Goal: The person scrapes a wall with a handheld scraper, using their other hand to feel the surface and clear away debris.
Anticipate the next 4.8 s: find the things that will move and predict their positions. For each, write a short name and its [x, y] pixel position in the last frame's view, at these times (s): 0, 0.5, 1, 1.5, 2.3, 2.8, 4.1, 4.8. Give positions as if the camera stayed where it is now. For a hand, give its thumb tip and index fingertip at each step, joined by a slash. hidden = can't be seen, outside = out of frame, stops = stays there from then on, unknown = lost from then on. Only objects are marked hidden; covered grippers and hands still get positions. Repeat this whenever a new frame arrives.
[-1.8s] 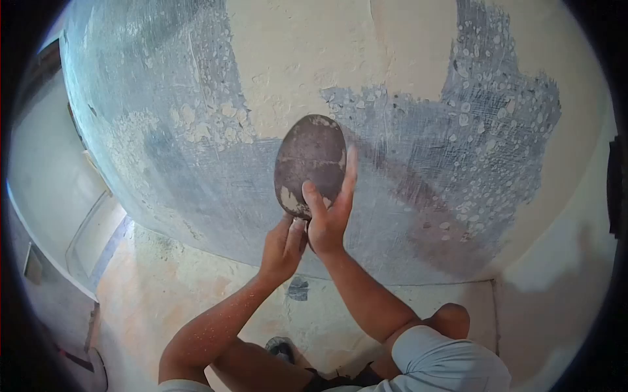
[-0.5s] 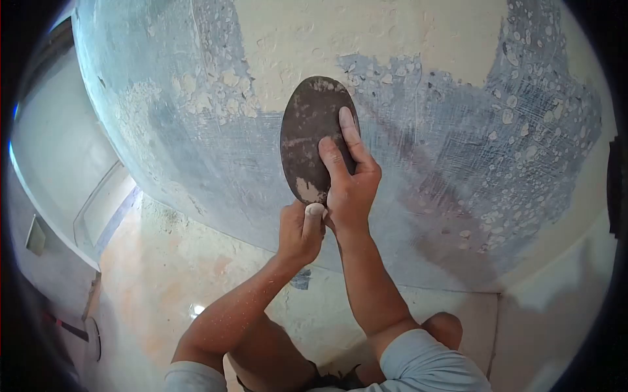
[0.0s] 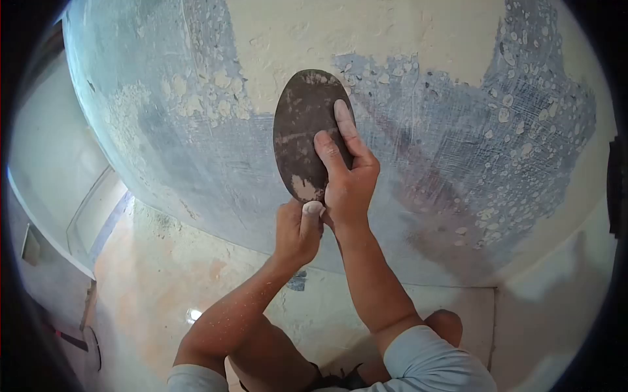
oval metal trowel scraper: [312, 141] [317, 141] [322, 139] [318, 140] [309, 138] [310, 155] [313, 148] [314, 140]
left hand: [310, 196]/[321, 215] [316, 196]/[323, 216] [319, 196]/[326, 215] [317, 196]/[326, 225] [308, 191]/[324, 222] [298, 199]/[318, 229] [288, 180]/[315, 215] [283, 172]/[308, 203]
right hand: [323, 134]/[337, 107] [328, 135]/[344, 108] [333, 133]/[348, 105] [331, 134]/[343, 105] [319, 132]/[334, 102] [312, 154]/[334, 116] [316, 163]/[300, 134] [311, 157]/[298, 124]

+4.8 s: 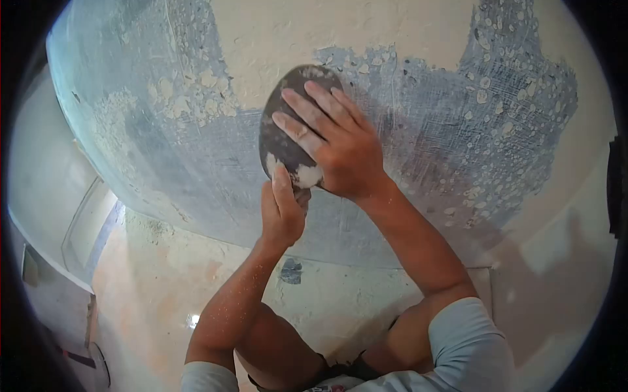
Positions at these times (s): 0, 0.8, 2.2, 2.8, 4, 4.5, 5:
oval metal trowel scraper: [300, 130] [300, 133] [296, 143] [293, 133] [299, 167] [300, 170] [294, 147]
left hand: [272, 164]/[298, 192] [283, 165]/[305, 191] [285, 174]/[289, 165] [282, 164]/[291, 163] [287, 184]/[291, 176] [287, 184]/[289, 174] [283, 170]/[283, 159]
right hand: [299, 147]/[284, 116] [306, 142]/[289, 110] [305, 152]/[293, 113] [316, 137]/[296, 103] [327, 169]/[309, 135] [321, 180]/[305, 138] [319, 156]/[305, 114]

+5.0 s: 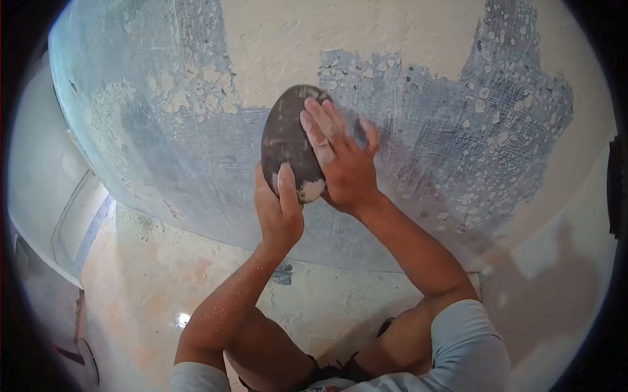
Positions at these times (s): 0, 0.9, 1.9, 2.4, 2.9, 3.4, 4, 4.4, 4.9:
oval metal trowel scraper: [295, 147] [294, 153] [292, 149] [294, 157] [294, 161] [294, 161] [299, 141] [310, 151] [400, 104]
left hand: [284, 170]/[283, 159] [287, 175]/[283, 162] [286, 173]/[278, 159] [289, 179]/[286, 165] [287, 184]/[285, 174] [285, 180]/[287, 170] [283, 161]/[286, 149] [294, 166]/[296, 154] [383, 127]/[387, 117]

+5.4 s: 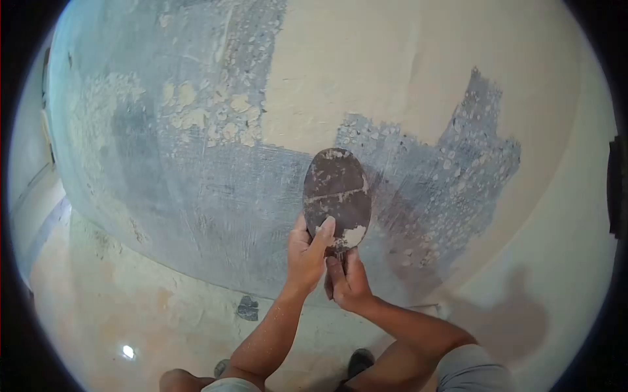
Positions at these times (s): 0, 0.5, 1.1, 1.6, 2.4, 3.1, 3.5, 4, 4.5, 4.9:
oval metal trowel scraper: [337, 201] [373, 169] [369, 175] [370, 173] [369, 173] [371, 171] [373, 168] [369, 165] [365, 179] [360, 192]
left hand: [323, 220]/[323, 204] [358, 214]/[360, 200] [377, 224]/[381, 219] [381, 221]/[387, 213] [381, 222]/[388, 215] [376, 223]/[383, 221] [379, 223]/[385, 220] [375, 216]/[381, 219] [366, 227]/[373, 226] [358, 243]/[365, 231]
right hand: [330, 258]/[329, 249] [372, 226]/[364, 232] [373, 231]/[365, 216] [381, 226]/[367, 218] [373, 235]/[361, 225] [367, 237]/[354, 236] [361, 234]/[348, 234] [372, 226]/[356, 231] [367, 234]/[359, 223] [372, 244]/[392, 214]

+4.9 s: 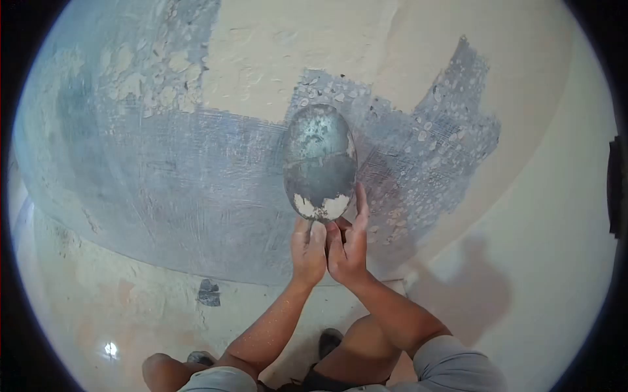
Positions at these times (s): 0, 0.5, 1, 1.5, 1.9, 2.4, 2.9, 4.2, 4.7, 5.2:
oval metal trowel scraper: [320, 164] [325, 160] [327, 137] [291, 154] [273, 171] [264, 180] [274, 162] [263, 158] [262, 171] [271, 143]
left hand: [319, 225]/[327, 209] [329, 229]/[332, 212] [319, 218]/[322, 228] [282, 223]/[293, 230] [273, 240]/[280, 234] [264, 244]/[272, 230] [263, 232]/[270, 221] [261, 232]/[268, 219] [263, 235]/[274, 228] [262, 221]/[275, 219]
right hand: [335, 226]/[359, 191] [342, 216]/[356, 185] [396, 186]/[416, 152] [255, 220]/[250, 154] [257, 213]/[231, 185] [252, 216]/[228, 196] [255, 198]/[235, 179] [252, 198]/[231, 178] [251, 207]/[232, 191] [258, 190]/[234, 166]

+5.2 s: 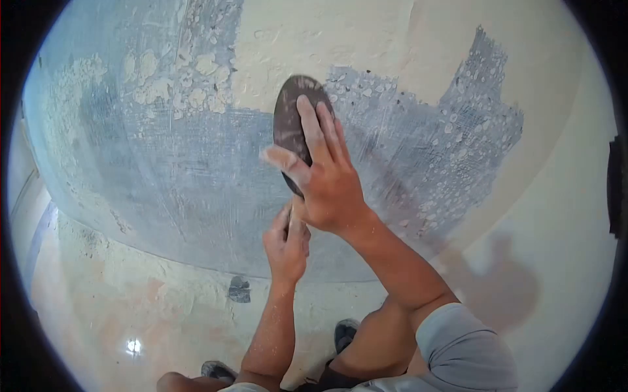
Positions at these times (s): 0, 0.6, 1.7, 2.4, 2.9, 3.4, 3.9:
oval metal trowel scraper: [302, 139] [299, 156] [301, 162] [298, 172] [289, 158] [292, 174] [292, 164]
left hand: [296, 216]/[308, 214] [302, 225]/[314, 219] [295, 223]/[303, 252] [294, 224]/[308, 251] [284, 225]/[287, 251] [283, 226]/[297, 252] [292, 224]/[305, 243]
right hand: [292, 185]/[268, 162] [296, 193]/[270, 172] [282, 199]/[274, 137] [283, 211]/[270, 154] [271, 198]/[263, 135] [276, 207]/[263, 154] [277, 206]/[261, 149]

